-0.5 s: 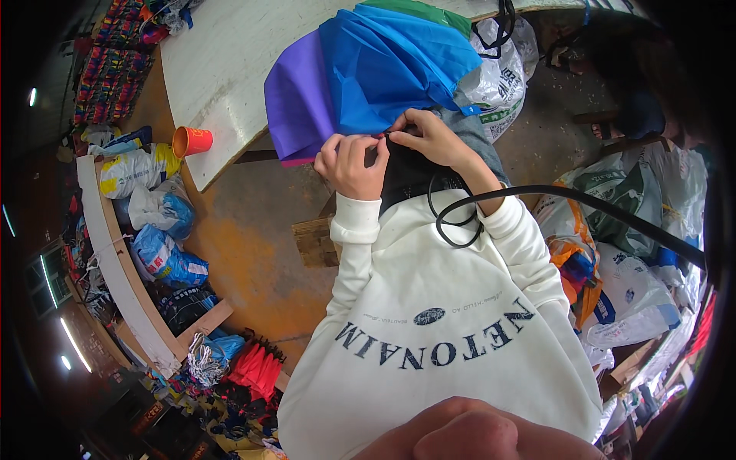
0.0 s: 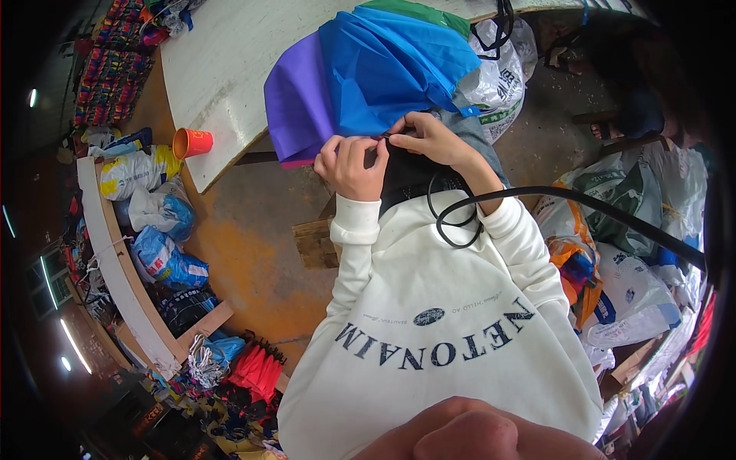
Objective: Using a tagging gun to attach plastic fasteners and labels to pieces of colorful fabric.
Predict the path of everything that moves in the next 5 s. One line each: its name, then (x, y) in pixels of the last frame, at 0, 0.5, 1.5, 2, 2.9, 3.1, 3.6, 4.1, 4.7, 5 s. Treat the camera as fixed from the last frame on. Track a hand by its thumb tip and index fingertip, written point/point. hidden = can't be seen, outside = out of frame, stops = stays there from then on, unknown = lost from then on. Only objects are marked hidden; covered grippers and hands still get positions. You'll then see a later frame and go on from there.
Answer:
small metal thread snips: (411, 131) (411, 129) (410, 131) (410, 131) (415, 130) (413, 132) (415, 114) (460, 119) (454, 118) (445, 122)
right hand: (391, 139)/(390, 137) (390, 135)/(390, 133) (392, 139)/(387, 133) (394, 140)/(391, 134) (397, 138)/(398, 130) (396, 141)/(397, 133) (402, 122)/(406, 108) (452, 130)/(450, 110) (440, 125)/(435, 112) (436, 129)/(432, 117)

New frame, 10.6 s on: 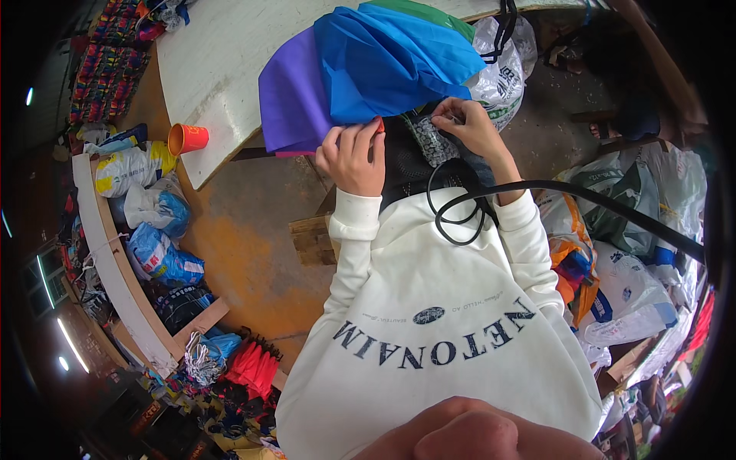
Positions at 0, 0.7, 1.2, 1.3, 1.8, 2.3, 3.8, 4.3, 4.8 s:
rainbow folding umbrella: (367, 76) (365, 75) (364, 76) (363, 76) (363, 77) (360, 75) (357, 69) (357, 48) outside
small metal thread snips: (455, 117) (458, 120) (452, 119) (450, 119) (449, 122) (447, 118) (453, 122) (457, 127) (539, 10)
left hand: (380, 134)/(376, 122) (380, 134)/(376, 123) (380, 134)/(376, 123) (380, 134)/(375, 123) (378, 137)/(375, 126) (407, 165)/(410, 156) (415, 157)/(425, 141) (418, 149)/(421, 125) (497, 17)/outside
right hand: (435, 121)/(436, 118) (439, 123)/(441, 120) (430, 119)/(431, 124) (428, 120)/(427, 125) (424, 129)/(419, 127) (418, 125)/(418, 123) (428, 124)/(427, 119) (432, 128)/(434, 122) outside

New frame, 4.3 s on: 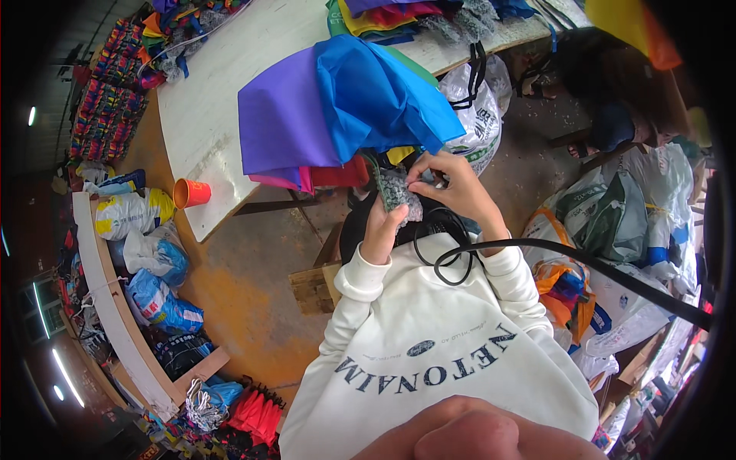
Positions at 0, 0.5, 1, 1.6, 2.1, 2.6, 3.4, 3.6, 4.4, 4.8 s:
rainbow folding umbrella: (343, 112) outside outside outside outside outside outside outside outside hidden
rainbow folding umbrella: hidden outside outside outside outside outside (124, 12) (162, 52) (345, 100) (321, 123)
small metal thread snips: (435, 179) (502, 57) (468, 37) (432, 21) (378, 82) (383, 102) (374, 98) (384, 112) (420, 171) (434, 166)
left hand: (401, 203)/(403, 179) (463, 74)/(454, 45) (328, 110)/(313, 93) unknown
right hand: (413, 183)/(414, 178) (474, 49)/(480, 51) (491, 9)/(498, 13) (429, 23)/(420, 13) (376, 85)/(353, 78) (383, 107)/(353, 92) (374, 100)/(351, 88) (361, 94)/(345, 72) (397, 172)/(396, 167) (410, 167)/(407, 163)

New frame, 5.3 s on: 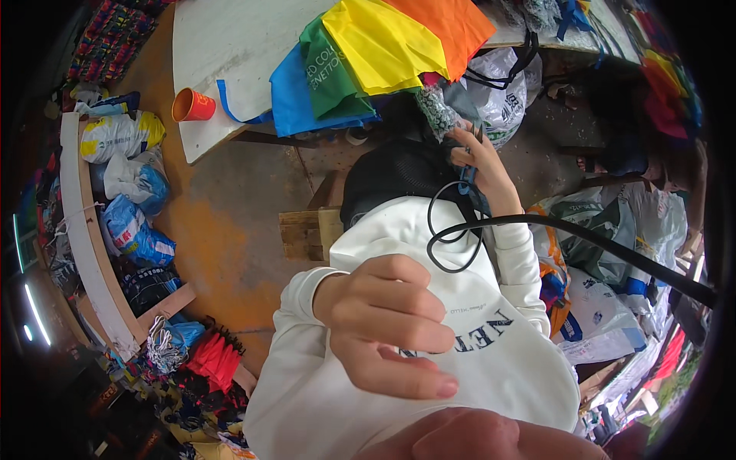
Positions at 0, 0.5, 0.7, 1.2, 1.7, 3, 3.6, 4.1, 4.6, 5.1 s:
rainbow folding umbrella: (379, 52) (391, 78) stops
small metal thread snips: (477, 136) (482, 131) (485, 129) (432, 166) (427, 166) (406, 169) (412, 158) (406, 162) (409, 152) (507, 121)
left hand: (441, 362)/(446, 382) (295, 157)/(335, 139) (296, 148)/(339, 115) (318, 136)/(370, 95) unknown
right hand: (456, 129)/(449, 125) (473, 127)/(462, 113) (475, 128)/(463, 114) (409, 160)/(397, 157) (402, 167)/(405, 174) (382, 165)/(380, 148) (385, 156)/(385, 139) (379, 163)/(378, 141) (381, 158)/(384, 137) (469, 121)/(465, 113)

